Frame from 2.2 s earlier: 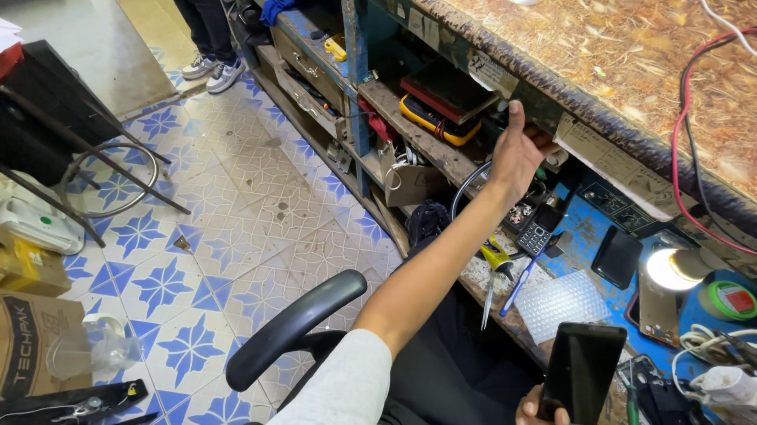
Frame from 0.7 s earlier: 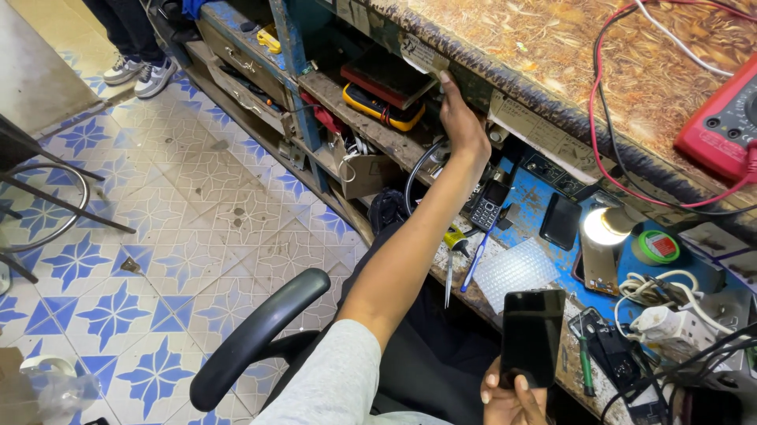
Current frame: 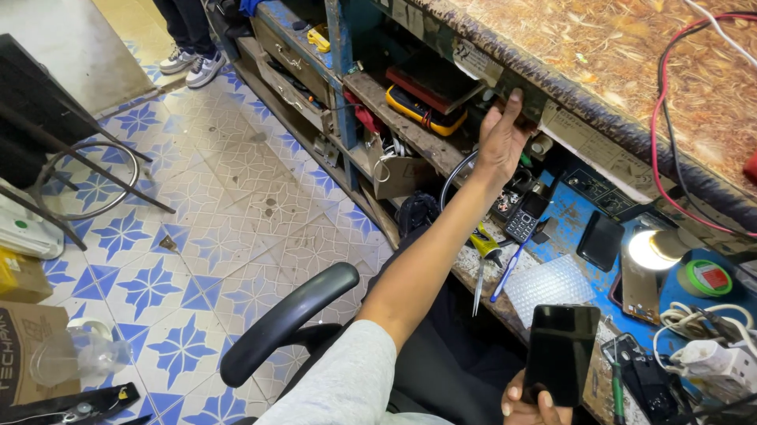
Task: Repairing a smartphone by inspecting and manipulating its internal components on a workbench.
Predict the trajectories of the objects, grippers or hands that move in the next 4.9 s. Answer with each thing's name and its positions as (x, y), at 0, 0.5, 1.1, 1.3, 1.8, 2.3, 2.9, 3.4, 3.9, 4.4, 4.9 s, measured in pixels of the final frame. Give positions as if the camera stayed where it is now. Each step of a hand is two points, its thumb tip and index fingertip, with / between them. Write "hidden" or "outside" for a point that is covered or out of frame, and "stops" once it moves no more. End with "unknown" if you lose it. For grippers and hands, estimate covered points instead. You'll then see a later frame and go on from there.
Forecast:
black smartphone with open back: (561, 355) (545, 357) (516, 322) (514, 325) (484, 326) (480, 311) (480, 314) (472, 315) (471, 317) stops
left hand: (516, 96)/(515, 97) (492, 87)/(516, 88) (471, 251)/(482, 246) (472, 290)/(490, 284) (461, 294)/(497, 278) (478, 280)/(511, 275) (492, 292)/(519, 281) (494, 299)/(510, 280) (496, 303)/(509, 281) (503, 311)/(506, 281) (508, 316)/(506, 282)
right hand: (526, 379)/(542, 342) (532, 397)/(542, 369) (513, 368)/(520, 344) (508, 369)/(516, 349) (506, 378)/(509, 357) (525, 390)/(523, 367) (502, 380)/(507, 361) (500, 371)/(501, 359) (494, 368)/(493, 356) (493, 368)/(488, 354) (489, 364)/(482, 347)

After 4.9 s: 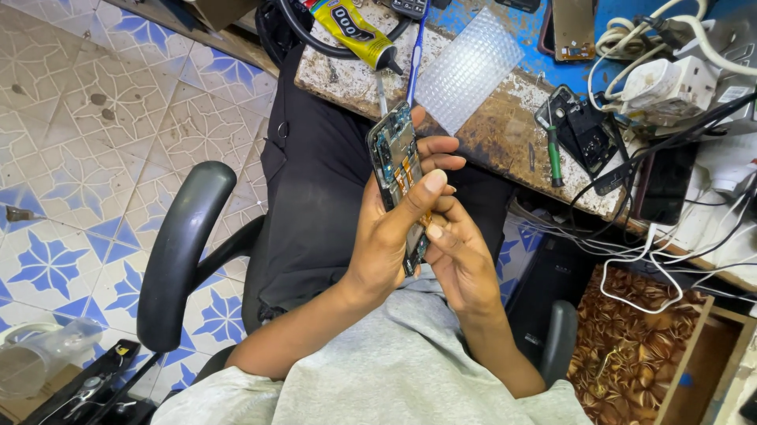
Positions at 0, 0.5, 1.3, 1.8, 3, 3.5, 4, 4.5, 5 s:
black smartphone with open back: (401, 187) (402, 185) (399, 186) (406, 188) (421, 188) (434, 205) (409, 182) (408, 174) (423, 185)
left hand: (438, 177)/(424, 115) (440, 181)/(419, 115) (429, 175)/(424, 113) (429, 187)/(443, 116) (427, 184)/(459, 140) (441, 200)/(471, 160) (409, 165)/(429, 126) (415, 166)/(422, 116) (440, 183)/(445, 136)
right hand: (434, 226)/(420, 202) (429, 227)/(411, 186) (439, 227)/(423, 201) (442, 233)/(440, 203) (441, 240)/(445, 212) (433, 238)/(428, 194) (435, 240)/(422, 214) (432, 253)/(421, 206) (443, 238)/(425, 214)

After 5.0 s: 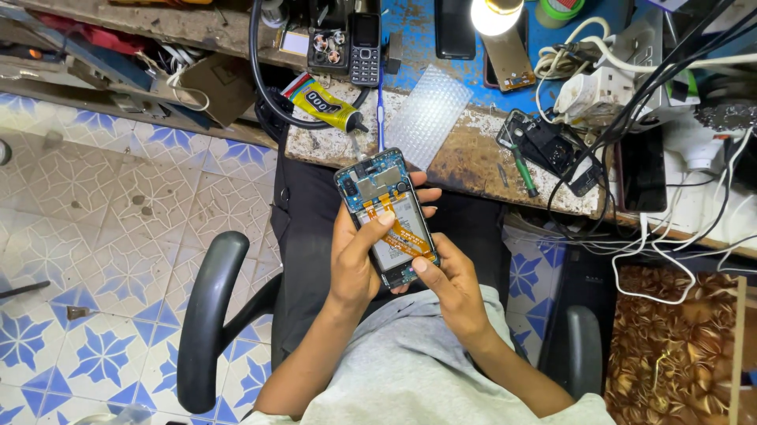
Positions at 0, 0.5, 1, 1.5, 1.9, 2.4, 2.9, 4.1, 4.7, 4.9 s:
black smartphone with open back: (387, 218) (394, 224) (407, 238) (429, 252) (425, 246) (416, 242) (403, 231) (399, 218) (417, 215) (421, 217)
left hand: (392, 214)/(392, 177) (392, 213)/(402, 183) (401, 231)/(419, 188) (438, 241)/(448, 241) (431, 227)/(434, 237) (427, 232)/(431, 226) (411, 217)/(417, 205) (401, 200)/(402, 179) (421, 196)/(420, 177) (425, 198)/(425, 180)
right hand: (416, 260)/(400, 243) (418, 259)/(404, 250) (466, 245)/(453, 224) (462, 219)/(456, 203) (463, 204)/(445, 190) (444, 197)/(435, 184) (483, 208)/(470, 193) (553, 306)/(537, 297) (522, 266)/(517, 268) (535, 294)/(528, 287)

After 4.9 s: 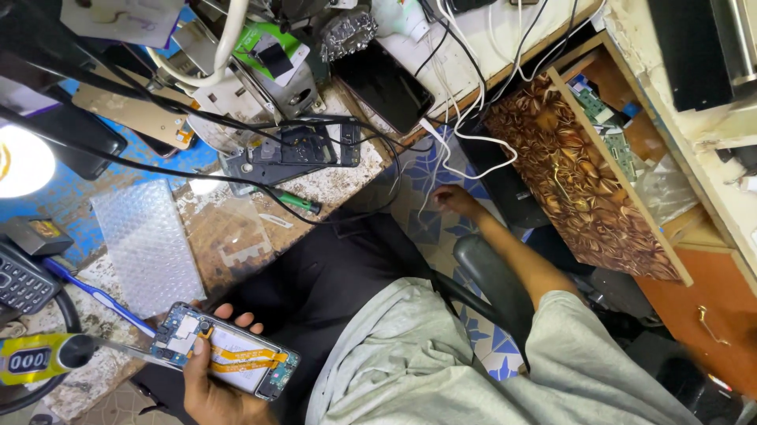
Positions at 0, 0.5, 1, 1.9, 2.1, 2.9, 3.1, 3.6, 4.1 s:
black smartphone with open back: (225, 351) (228, 354) (229, 354) (239, 348) (241, 347) (244, 366) (239, 367) (224, 383) (214, 392)
white charging cable: (433, 179) (439, 151) (439, 146) (458, 181) (459, 180) (493, 177) (479, 212) (362, 323) (355, 333)
left hand: (202, 343)/(198, 308) (204, 347)/(207, 318) (206, 346)/(201, 310) (217, 338)/(221, 308) (219, 337)/(227, 311) (221, 358)/(218, 318) (216, 360)/(213, 321) (192, 378)/(199, 343) (172, 390)/(188, 357)
right hand: (439, 198)/(429, 197) (417, 181)/(422, 168) (420, 158)/(415, 156) (457, 225)/(454, 229) (459, 222)/(455, 224) (481, 197)/(479, 210) (455, 236)/(445, 248) (314, 413)/(331, 396) (298, 407)/(312, 401)

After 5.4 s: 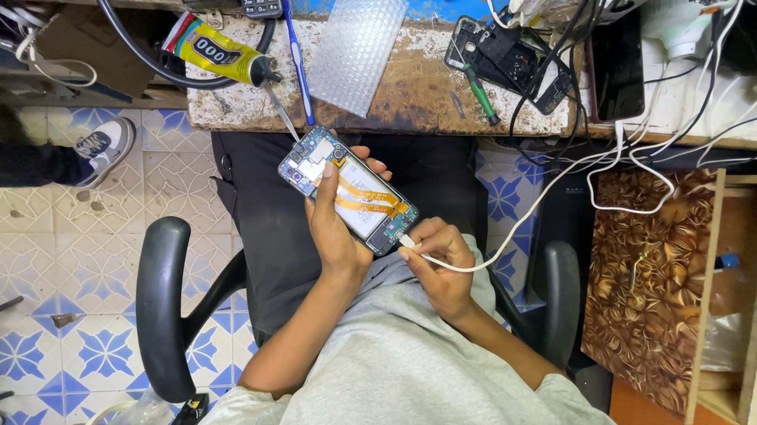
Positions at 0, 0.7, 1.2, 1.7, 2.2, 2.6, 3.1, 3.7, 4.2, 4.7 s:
black smartphone with open back: (348, 191) (335, 188) (360, 197) (394, 168) (404, 159) stops
white charging cable: (523, 216) (501, 217) (500, 231) (525, 212) (548, 195) stops
left hand: (333, 166)/(356, 153) (311, 157)/(337, 145) (349, 162)/(368, 158) (340, 168)/(353, 129) (370, 174)/(352, 139) (371, 176)/(353, 140) (373, 175)/(355, 140) (373, 175)/(355, 139) stops
right hand: (401, 249)/(418, 251) (379, 275)/(379, 258) (397, 242)/(380, 196) (416, 212)/(402, 179) (430, 206)/(413, 175) (433, 206)/(413, 178) (435, 205)/(415, 174) (433, 205)/(413, 177) (434, 206)/(414, 177) (427, 204)/(413, 191)

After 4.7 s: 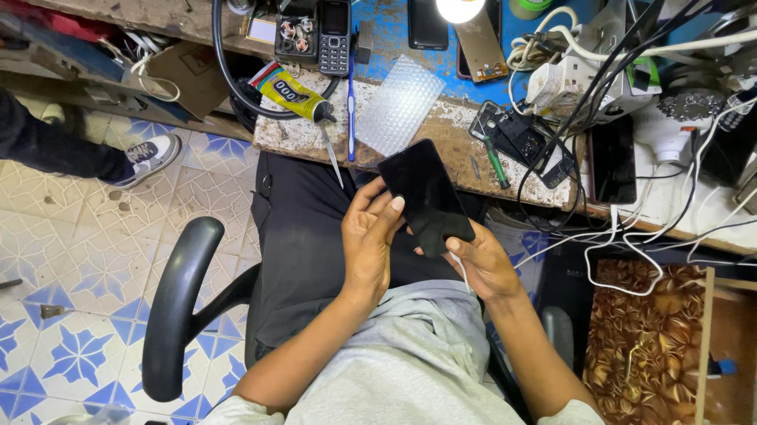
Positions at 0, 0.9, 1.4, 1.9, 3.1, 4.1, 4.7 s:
black smartphone with open back: (426, 198) (426, 198) (427, 198) (424, 198) (379, 205) (416, 205) (418, 205)
white charging cable: (545, 249) (545, 249) (545, 249) (540, 250) (500, 217) (497, 216) (485, 222)
left hand: (401, 201)/(390, 176) (402, 201)/(391, 175) (402, 201)/(391, 175) (397, 199)/(388, 174) (385, 196)/(400, 165) (439, 206)/(397, 157) (453, 225)/(393, 164)
right hand: (442, 238)/(431, 225) (442, 237)/(430, 226) (442, 238)/(431, 226) (440, 241)/(429, 220) (407, 259)/(414, 223) (420, 206)/(402, 181) (417, 202)/(392, 181)

